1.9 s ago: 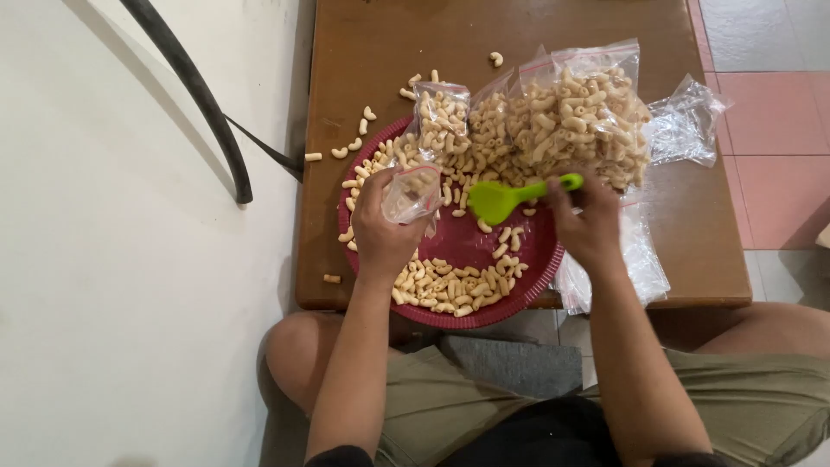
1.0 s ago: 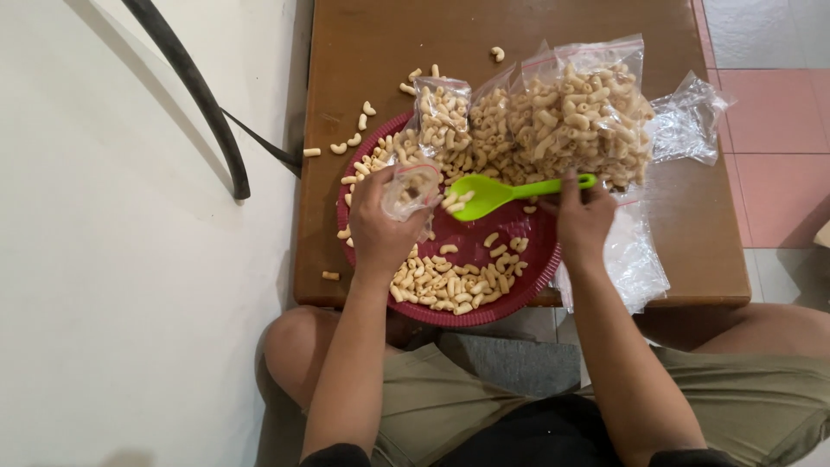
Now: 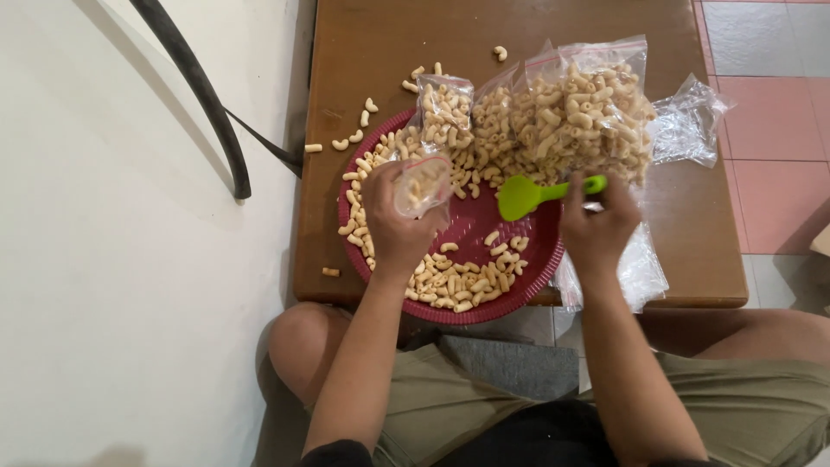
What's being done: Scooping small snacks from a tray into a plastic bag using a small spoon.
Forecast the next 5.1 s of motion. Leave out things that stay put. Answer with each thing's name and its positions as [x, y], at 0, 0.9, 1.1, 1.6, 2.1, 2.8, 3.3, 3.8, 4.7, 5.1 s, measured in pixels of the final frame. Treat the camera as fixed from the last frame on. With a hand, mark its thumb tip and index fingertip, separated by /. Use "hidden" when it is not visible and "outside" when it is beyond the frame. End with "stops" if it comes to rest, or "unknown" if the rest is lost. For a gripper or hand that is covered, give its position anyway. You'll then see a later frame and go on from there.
green plastic spoon: [542, 193] [555, 164] [533, 167] [515, 192] [492, 199] [547, 157] [475, 192] [543, 173] [535, 216] [475, 229]
small clear zip bag: [424, 188] [441, 193] [448, 197] [414, 189] [402, 184] [429, 190] [399, 186] [426, 189] [418, 190] [405, 187]
left hand: [441, 201]/[408, 170] [467, 201]/[433, 172] [470, 202]/[435, 175] [440, 193]/[397, 168] [435, 189]/[380, 165] [449, 191]/[415, 163] [415, 190]/[379, 157] [449, 202]/[414, 163] [437, 201]/[406, 163] [424, 195]/[385, 155]
right hand: [577, 174]/[584, 177] [650, 168]/[633, 168] [606, 191]/[603, 176] [556, 183]/[557, 188] [542, 186]/[534, 197] [627, 180]/[620, 171] [507, 182]/[503, 197] [619, 162]/[605, 170] [576, 186]/[575, 193] [505, 197]/[506, 216]

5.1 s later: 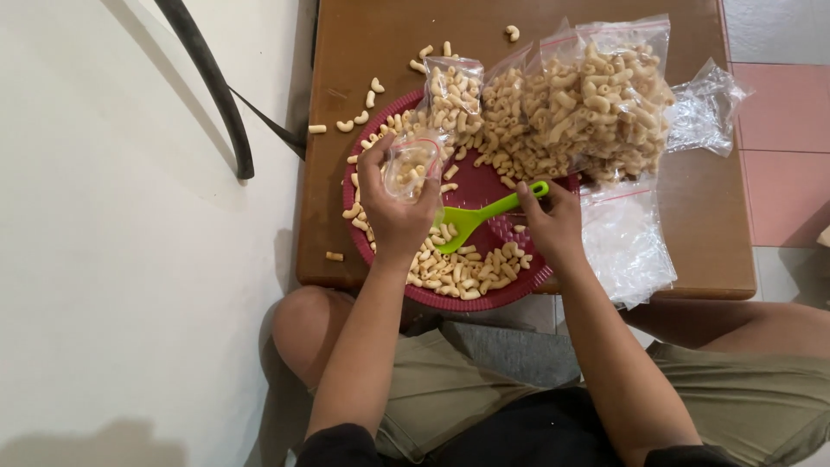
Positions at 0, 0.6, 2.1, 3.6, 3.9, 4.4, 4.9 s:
green plastic spoon: [482, 215] [575, 152] [563, 183] [527, 210] [571, 177] [556, 174] [544, 207]
small clear zip bag: [414, 170] [455, 186] [447, 182] [446, 182] [451, 184] [458, 188] [436, 176]
left hand: [432, 179]/[394, 136] [481, 192]/[444, 148] [467, 191]/[435, 147] [465, 193]/[431, 146] [478, 191]/[439, 149] [485, 193]/[450, 154] [462, 183]/[423, 143]
right hand: [515, 182]/[515, 202] [680, 161]/[666, 159] [634, 155]/[624, 165] [572, 171]/[573, 189] [647, 153]/[634, 165] [646, 190]/[641, 177] [585, 172]/[587, 185]

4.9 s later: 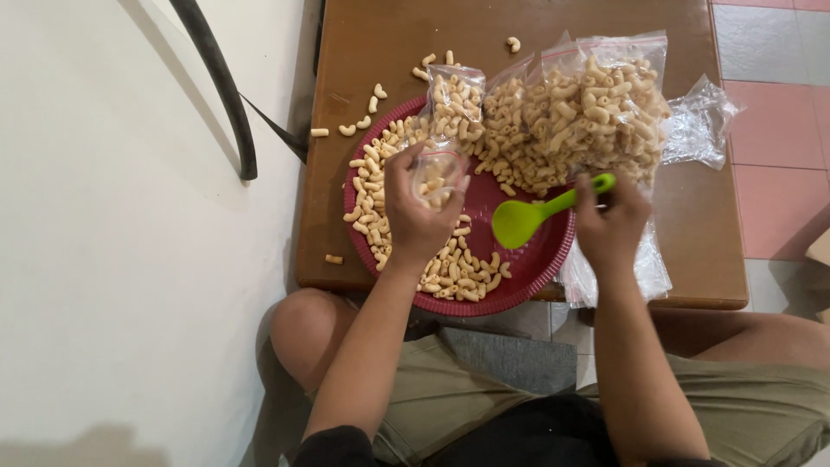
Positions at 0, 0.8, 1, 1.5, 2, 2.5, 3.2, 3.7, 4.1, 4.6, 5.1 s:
green plastic spoon: [543, 211] [574, 165] [564, 158] [547, 173] [485, 196] [565, 154] [568, 220] [524, 225] [582, 181] [595, 163] [515, 237]
small clear zip bag: [438, 179] [447, 184] [455, 187] [430, 174] [419, 171] [443, 178] [446, 178] [445, 177] [457, 187] [464, 190] [443, 179]
left hand: [463, 187]/[426, 146] [469, 191]/[434, 148] [475, 191]/[443, 151] [460, 185]/[409, 135] [435, 181]/[400, 137] [467, 201]/[423, 144] [461, 186]/[429, 145] [465, 182]/[431, 142] [479, 193]/[451, 149] [488, 199]/[455, 153] [473, 185]/[431, 143]
right hand: [584, 177]/[585, 191] [658, 160]/[643, 167] [655, 170]/[644, 165] [597, 165]/[595, 169] [533, 181]/[523, 193] [655, 154]/[637, 163] [591, 186]/[598, 201] [569, 181]/[567, 191] [670, 158]/[660, 165] [693, 181]/[684, 169] [540, 206]/[543, 213]

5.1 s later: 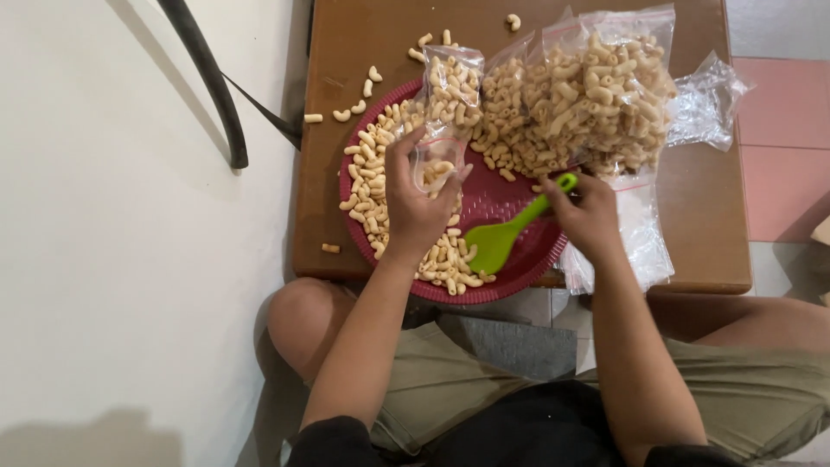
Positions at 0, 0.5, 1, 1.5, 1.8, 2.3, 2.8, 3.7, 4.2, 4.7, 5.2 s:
green plastic spoon: [515, 226] [528, 201] [578, 145] [587, 202] [506, 227] [552, 191] [571, 150] [500, 217] [575, 171] [567, 148] [548, 223]
small clear zip bag: [440, 166] [437, 167] [455, 176] [449, 172] [441, 168] [444, 172] [462, 177] [447, 170] [446, 170] [459, 178] [442, 171]
left hand: [471, 172]/[427, 129] [468, 171]/[425, 129] [487, 181]/[448, 137] [477, 177]/[438, 134] [480, 172]/[433, 130] [482, 176]/[432, 132] [491, 187]/[453, 140] [487, 178]/[437, 135] [480, 180]/[434, 135] [492, 186]/[453, 140] [482, 178]/[431, 134]
right hand: [540, 193]/[543, 201] [583, 163]/[579, 176] [687, 151]/[671, 147] [633, 164]/[638, 165] [522, 193]/[533, 203] [621, 154]/[618, 164] [673, 168]/[668, 152] [526, 182]/[528, 197] [651, 141]/[639, 154] [666, 158]/[661, 148] [577, 184]/[581, 190]

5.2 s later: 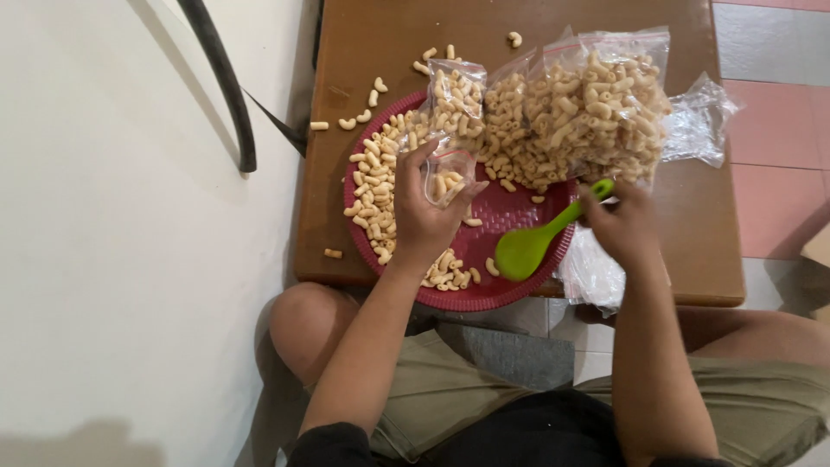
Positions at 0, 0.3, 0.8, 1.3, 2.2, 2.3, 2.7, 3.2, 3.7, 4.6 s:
green plastic spoon: [547, 232] [494, 240] [597, 171] [574, 157] [501, 202] [524, 193] [603, 146] [568, 157] [530, 231] [559, 176]
small clear zip bag: [447, 178] [434, 173] [447, 177] [462, 182] [435, 171] [436, 171] [468, 187] [464, 185] [445, 177] [449, 179]
left hand: [486, 186]/[437, 142] [472, 179]/[419, 137] [479, 187]/[436, 143] [493, 195]/[454, 148] [469, 179]/[417, 135] [471, 181]/[420, 137] [499, 199]/[459, 149] [495, 197]/[455, 149] [479, 188]/[429, 142] [488, 193]/[437, 148]
right hand: [576, 194]/[580, 201] [513, 200]/[517, 215] [684, 156]/[667, 164] [665, 179]/[666, 165] [538, 181]/[537, 195] [577, 169]/[575, 183] [703, 151]/[685, 157] [664, 187]/[658, 167] [556, 194]/[565, 201] [632, 161]/[625, 169]

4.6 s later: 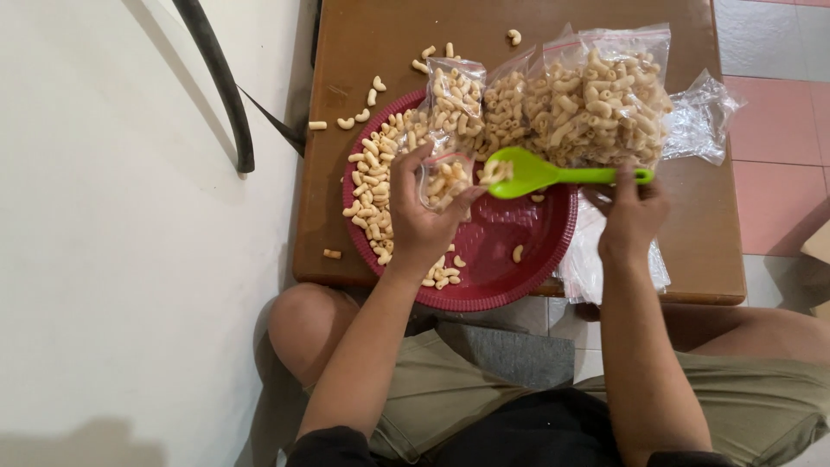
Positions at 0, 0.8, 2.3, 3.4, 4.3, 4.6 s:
green plastic spoon: [558, 175] [600, 161] [578, 152] [482, 211] [584, 142] [561, 155]
small clear zip bag: [446, 179] [456, 185] [463, 187] [424, 169] [450, 180] [456, 184]
left hand: [485, 194]/[434, 148] [489, 198]/[448, 150] [492, 201]/[452, 151] [463, 177]/[403, 138] [484, 196]/[436, 150] [487, 199]/[441, 154]
right hand: [631, 160]/[624, 168] [698, 162]/[688, 163] [685, 166]/[674, 164] [521, 185]/[516, 200] [675, 155]/[660, 159] [656, 185]/[653, 170]

